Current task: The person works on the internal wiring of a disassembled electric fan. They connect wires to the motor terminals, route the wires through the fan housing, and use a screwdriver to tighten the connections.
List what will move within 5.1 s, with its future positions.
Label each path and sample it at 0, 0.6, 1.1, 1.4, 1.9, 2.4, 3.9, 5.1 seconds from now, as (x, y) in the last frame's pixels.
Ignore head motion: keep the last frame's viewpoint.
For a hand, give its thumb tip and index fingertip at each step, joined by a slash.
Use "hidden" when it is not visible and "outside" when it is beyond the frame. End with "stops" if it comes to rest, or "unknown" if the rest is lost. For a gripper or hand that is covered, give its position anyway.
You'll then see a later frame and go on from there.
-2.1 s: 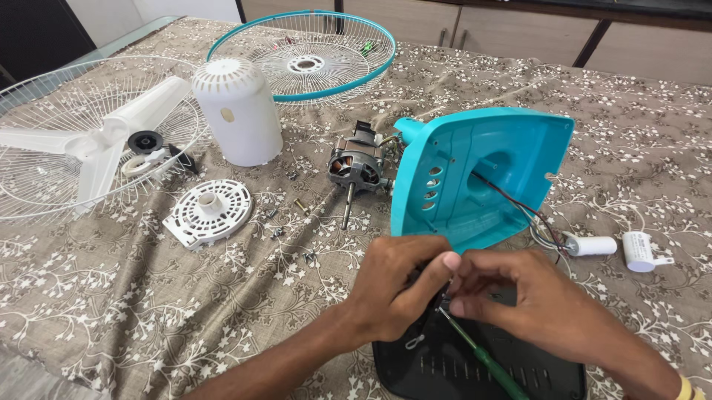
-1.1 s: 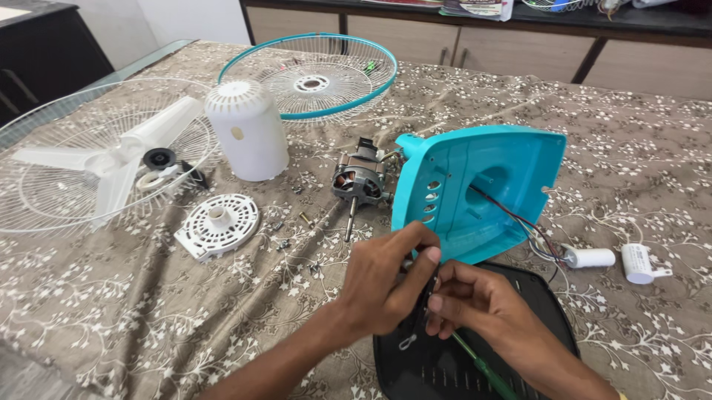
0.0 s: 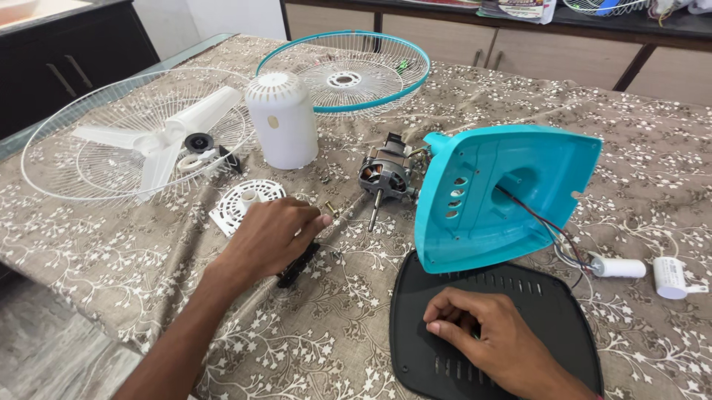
turquoise fan base housing: (503, 197) (511, 197) (541, 217) (601, 232) (672, 224) outside outside (691, 208)
bundle of colored motor wires: (540, 218) (540, 218) (540, 218) (540, 218) (540, 218) (509, 184) (509, 150) (538, 145)
left hand: (326, 218)/(312, 231) (466, 231)/(433, 170) (496, 260)/(486, 223) (586, 335)/(562, 241) (589, 329)/(607, 313) (489, 193)/(504, 162) (486, 161)/(489, 168) (514, 164)/(525, 157)
right hand: (434, 329)/(434, 320) (621, 225)/(639, 213) (600, 222)/(615, 208) outside/(668, 197) (639, 279)/(695, 235) outside outside outside

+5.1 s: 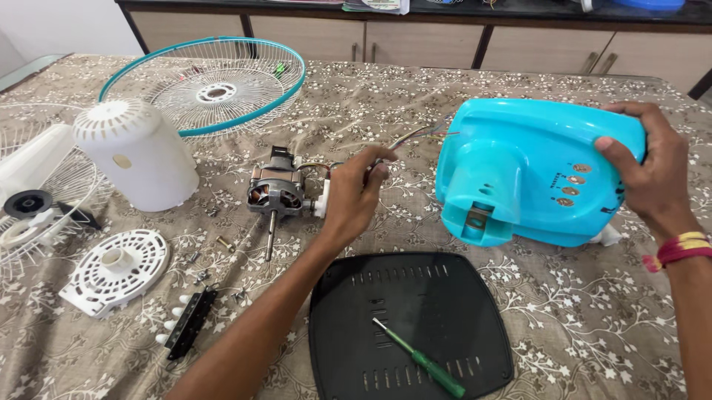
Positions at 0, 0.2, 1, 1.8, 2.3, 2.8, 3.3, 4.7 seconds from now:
turquoise fan base housing: (534, 172) (537, 169) (536, 169) (539, 171) (532, 161) (543, 152) (554, 148) (541, 142)
bundle of colored motor wires: (395, 146) (379, 158) (393, 159) (393, 171) (378, 146) (371, 140) (366, 142) (379, 155)
left hand: (386, 163)/(394, 154) (380, 169)/(385, 158) (375, 166)/(382, 147) (385, 179)/(386, 165) (368, 161)/(370, 143) (358, 160)/(366, 136) (355, 163)/(363, 137) (369, 162)/(371, 146)
right hand: (596, 139)/(614, 116) (607, 140)/(620, 115) (607, 140)/(616, 121) (603, 137)/(616, 114) (594, 130)/(612, 103) (600, 133)/(628, 107) (627, 131)/(650, 114) (596, 130)/(635, 109)

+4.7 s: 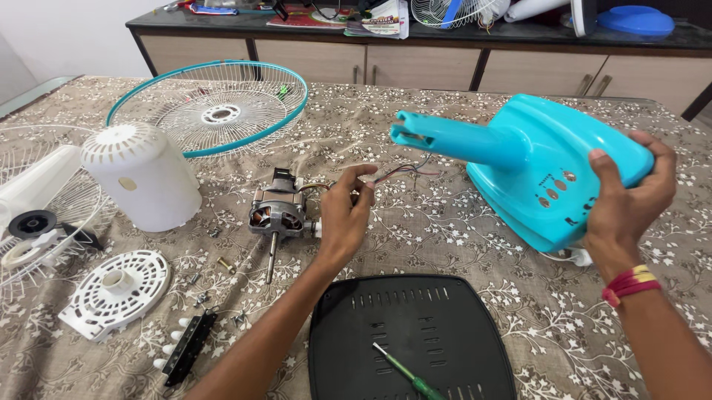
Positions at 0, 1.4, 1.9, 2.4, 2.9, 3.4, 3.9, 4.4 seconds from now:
turquoise fan base housing: (540, 164) (479, 150) (480, 160) stops
bundle of colored motor wires: (382, 178) (414, 242) (421, 244) (422, 245) (429, 252) (434, 251) (419, 242) (412, 238)
left hand: (371, 183)/(373, 168) (412, 245)/(406, 242) (418, 247)/(414, 242) (407, 245)/(406, 241) (420, 253)/(423, 244) (422, 248)/(420, 248) (399, 236)/(395, 236) (392, 235)/(390, 226)
right hand: (592, 155)/(629, 135) (463, 162)/(503, 128) (434, 256)/(438, 247) (466, 252)/(474, 266) (459, 261)/(460, 257) (459, 259)/(468, 262) (463, 255)/(473, 271) (460, 255)/(465, 247)

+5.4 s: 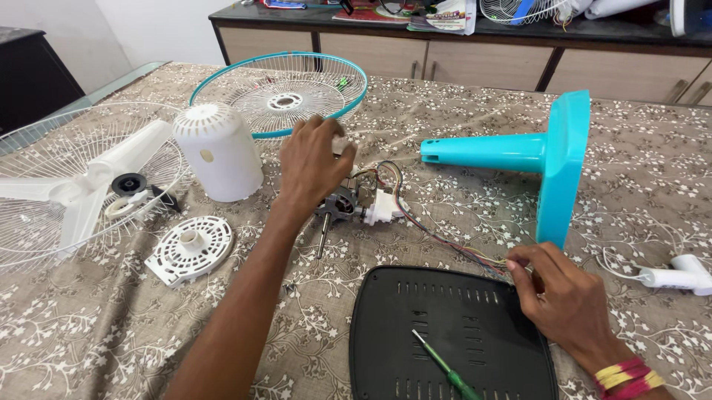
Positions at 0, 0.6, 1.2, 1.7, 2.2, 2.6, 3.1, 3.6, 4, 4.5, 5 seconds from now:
bundle of colored motor wires: (434, 236) (432, 236) (428, 238) (427, 240) (428, 242) (427, 260) stops
left hand: (351, 148)/(341, 138) (341, 176)/(339, 169) (340, 178)/(335, 163) (336, 180)/(341, 163) (340, 183)/(338, 170) (339, 199)/(343, 179) (347, 206)/(354, 179) (352, 211)/(358, 181) (370, 211)/(371, 167) (357, 194)/(365, 195) (373, 222)/(374, 208)
right hand: (512, 265)/(516, 261) (506, 268)/(509, 261) (505, 270)/(507, 261) (504, 270)/(508, 262) (492, 277)/(503, 261) (487, 285)/(498, 268) stops

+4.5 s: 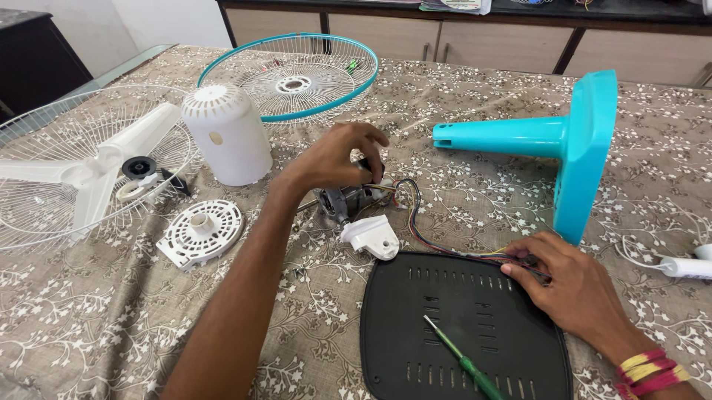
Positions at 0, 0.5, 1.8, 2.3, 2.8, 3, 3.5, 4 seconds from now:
bundle of colored motor wires: (436, 248) (435, 247) (440, 231) (441, 229) (443, 224) (445, 223) (454, 213) (457, 213)
left hand: (366, 178)/(374, 179) (382, 206)/(383, 192) (366, 195)/(372, 178) (362, 202)/(370, 190) (367, 191)/(367, 187) (369, 192)/(366, 189) (364, 198)/(385, 177) (365, 197)/(391, 175)
right hand: (500, 268)/(512, 255) (500, 268)/(512, 255) (500, 267)/(512, 255) (506, 261)/(512, 254) (516, 256)/(521, 253) (517, 256)/(522, 252) (535, 256)/(538, 254) (531, 249)/(541, 240)

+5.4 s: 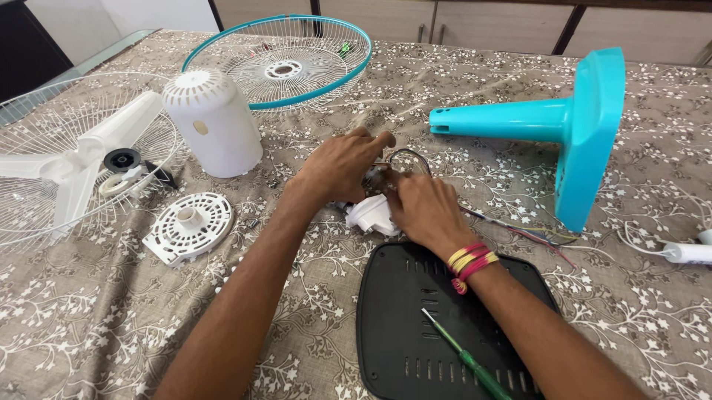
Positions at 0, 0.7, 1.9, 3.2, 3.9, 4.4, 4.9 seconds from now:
left hand: (359, 198)/(385, 145) (360, 191)/(387, 143) (359, 187)/(371, 152) (355, 187)/(373, 153) stops
right hand: (389, 190)/(384, 173) (386, 184)/(381, 182) (381, 183)/(378, 175) (381, 181)/(378, 176) (381, 185)/(375, 174) (385, 174)/(382, 167) (386, 180)/(381, 170)

